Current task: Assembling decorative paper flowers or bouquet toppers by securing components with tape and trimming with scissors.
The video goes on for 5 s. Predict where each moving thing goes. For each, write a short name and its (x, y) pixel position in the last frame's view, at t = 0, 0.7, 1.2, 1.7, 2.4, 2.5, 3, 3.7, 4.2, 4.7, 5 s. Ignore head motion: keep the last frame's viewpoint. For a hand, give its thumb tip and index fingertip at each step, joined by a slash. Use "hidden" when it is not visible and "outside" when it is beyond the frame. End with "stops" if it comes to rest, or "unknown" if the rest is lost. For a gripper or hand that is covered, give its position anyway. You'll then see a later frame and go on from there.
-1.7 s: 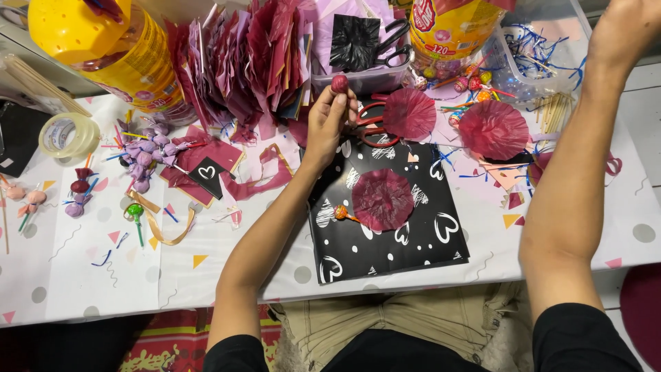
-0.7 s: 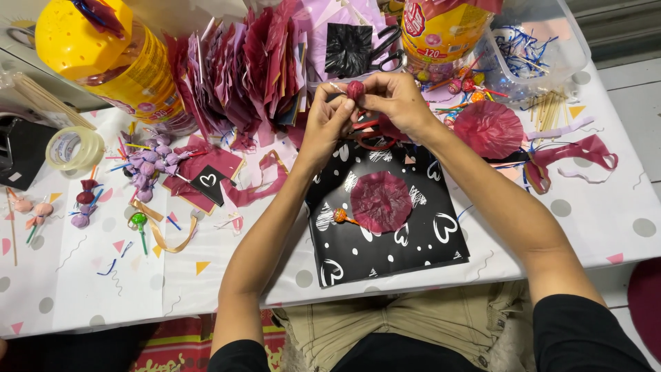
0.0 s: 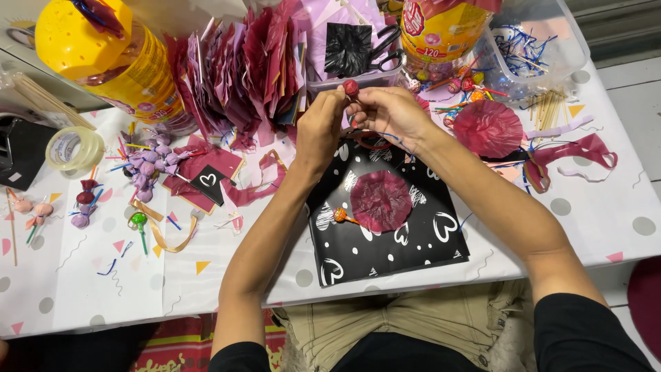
maroon-wrapped lollipop with yellow stick: (350, 90) (354, 94) (356, 83) (344, 135) (350, 107) (344, 117) (352, 100) (342, 117) stops
left hand: (341, 98)/(347, 96) (347, 102)/(351, 100) (355, 103)/(351, 94) (340, 108)/(342, 75) (345, 117)/(334, 86) (347, 118)/(346, 99) (344, 117)/(345, 102) (351, 119)/(346, 107) (353, 119)/(342, 93) (356, 122)/(353, 107) (353, 118)/(345, 108)
right hand: (359, 94)/(350, 96) (353, 100)/(350, 111) (362, 91)/(362, 106) (352, 128)/(356, 134) (356, 112)/(358, 118) (350, 121)/(353, 127) (366, 96)/(362, 117) (366, 108)/(366, 108) (365, 115)/(366, 114) (361, 120)/(364, 117) (371, 109)/(370, 106)

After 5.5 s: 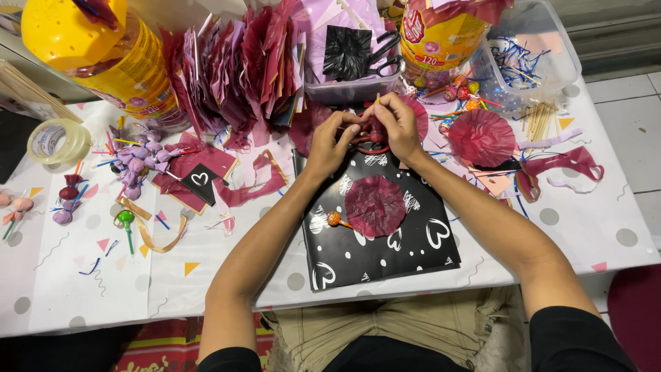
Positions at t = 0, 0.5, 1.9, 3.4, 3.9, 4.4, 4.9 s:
maroon-wrapped lollipop with yellow stick: (365, 120) (350, 123) stops
right hand: (375, 104)/(370, 115) (358, 122)/(357, 125) (360, 124)/(361, 125) (357, 125)/(356, 125) (358, 124)/(360, 123) (356, 127)/(354, 127) (356, 128)/(352, 127)

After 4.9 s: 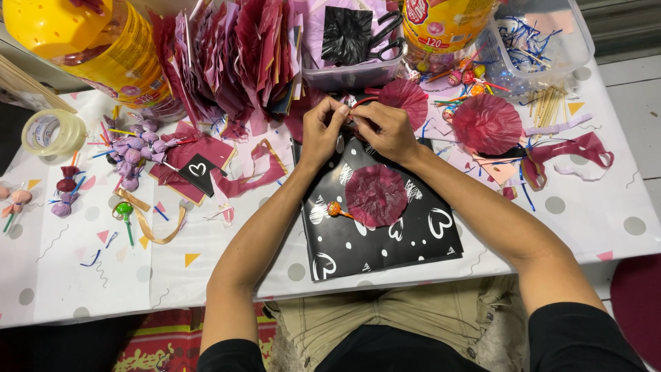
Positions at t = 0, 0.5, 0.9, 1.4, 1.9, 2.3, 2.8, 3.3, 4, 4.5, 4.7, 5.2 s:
maroon-wrapped lollipop with yellow stick: (347, 115) (350, 111) (348, 114) (348, 116) (348, 116) (351, 117) (351, 114) (352, 109) (353, 108) (351, 108) (351, 108) (364, 30)
left hand: (346, 105)/(349, 115) (353, 109)/(354, 107) (355, 110)/(354, 114) (348, 105)/(350, 117) (343, 103)/(347, 117) (340, 103)/(346, 112) (342, 105)/(348, 107) (356, 112)/(357, 105) (354, 110)/(352, 107) (352, 109)/(349, 106) (352, 109)/(349, 106) (364, 35)/(361, 29)
right hand: (355, 115)/(351, 115) (358, 111)/(359, 109) (355, 117)/(356, 117) (353, 118)/(353, 117) (354, 117)/(350, 116) (350, 117)/(355, 114) (351, 116)/(356, 112) (360, 110)/(358, 108) (359, 109)/(357, 108) (355, 109)/(355, 107) (357, 109)/(355, 106) (376, 35)/(368, 28)

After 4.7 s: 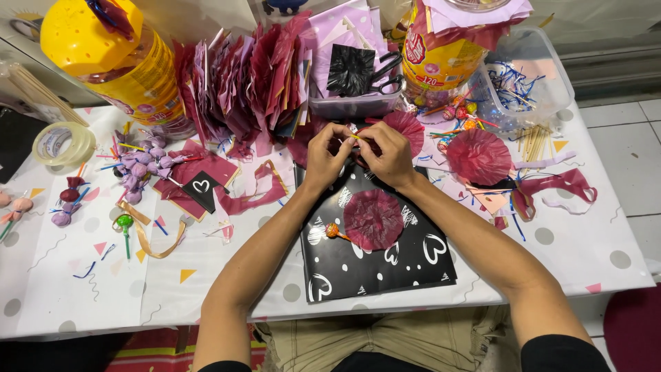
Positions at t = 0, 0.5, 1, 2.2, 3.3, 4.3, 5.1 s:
maroon-wrapped lollipop with yellow stick: (353, 136) (370, 70) (390, 55) (398, 67) (397, 93) (392, 101) (387, 106)
left hand: (354, 137)/(351, 135) (370, 75)/(368, 70) (386, 56)/(386, 53) (385, 59)/(378, 64) (390, 88)/(390, 92) (385, 96)/(383, 102) (389, 97)/(374, 106)
right hand: (358, 137)/(357, 135) (381, 75)/(374, 69) (401, 53)/(394, 50) (405, 70)/(411, 67) (401, 88)/(403, 87) (400, 97)/(402, 97) (397, 105)/(402, 108)

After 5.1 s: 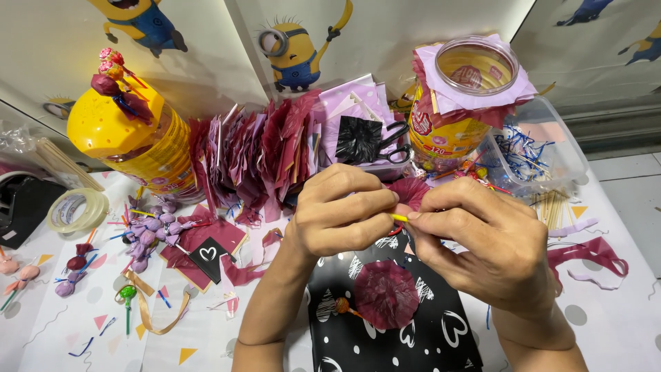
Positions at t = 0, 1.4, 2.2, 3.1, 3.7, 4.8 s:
maroon-wrapped lollipop with yellow stick: (399, 218) (396, 201) (399, 200) (398, 199) (401, 193) (400, 179)
left hand: (401, 210)/(385, 220) (388, 201)/(381, 196) (392, 195)/(387, 191) (382, 189)/(385, 189) (386, 185)/(384, 182) (396, 179)/(394, 180)
right hand: (409, 215)/(416, 221) (417, 198)/(414, 202) (406, 199)/(407, 193) (408, 204)/(403, 197) (406, 192)/(410, 193) (413, 183)/(412, 180)

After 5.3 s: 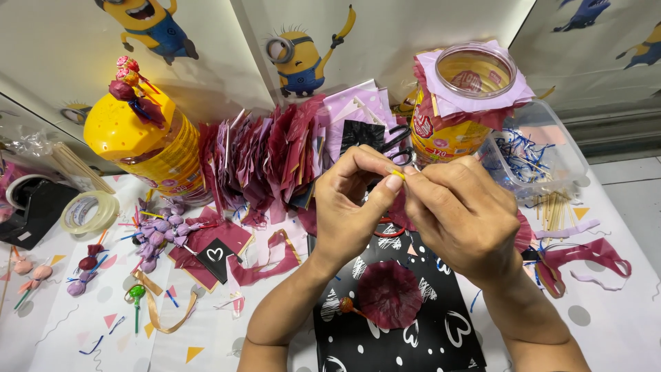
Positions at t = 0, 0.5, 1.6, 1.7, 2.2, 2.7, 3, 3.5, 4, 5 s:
maroon-wrapped lollipop with yellow stick: (398, 174) (404, 169) (398, 173) (399, 173) (400, 167) (395, 174) (400, 177) (402, 170) (401, 169) (390, 150)
left hand: (397, 176)/(393, 176) (400, 177)/(399, 174) (391, 175)/(387, 179) (392, 175)/(389, 179) (395, 171)/(393, 172) (390, 174)/(384, 179) (391, 178)/(389, 182) (396, 172)/(394, 175) (392, 170)/(391, 175) (384, 152)/(388, 152)
right hand: (411, 178)/(407, 172) (418, 171)/(415, 170) (407, 175)/(408, 174) (408, 175)/(409, 174) (415, 165)/(411, 168) (405, 178)/(406, 176) (408, 178)/(408, 178) (412, 170)/(414, 173) (410, 172)/(412, 175) (397, 151)/(397, 154)

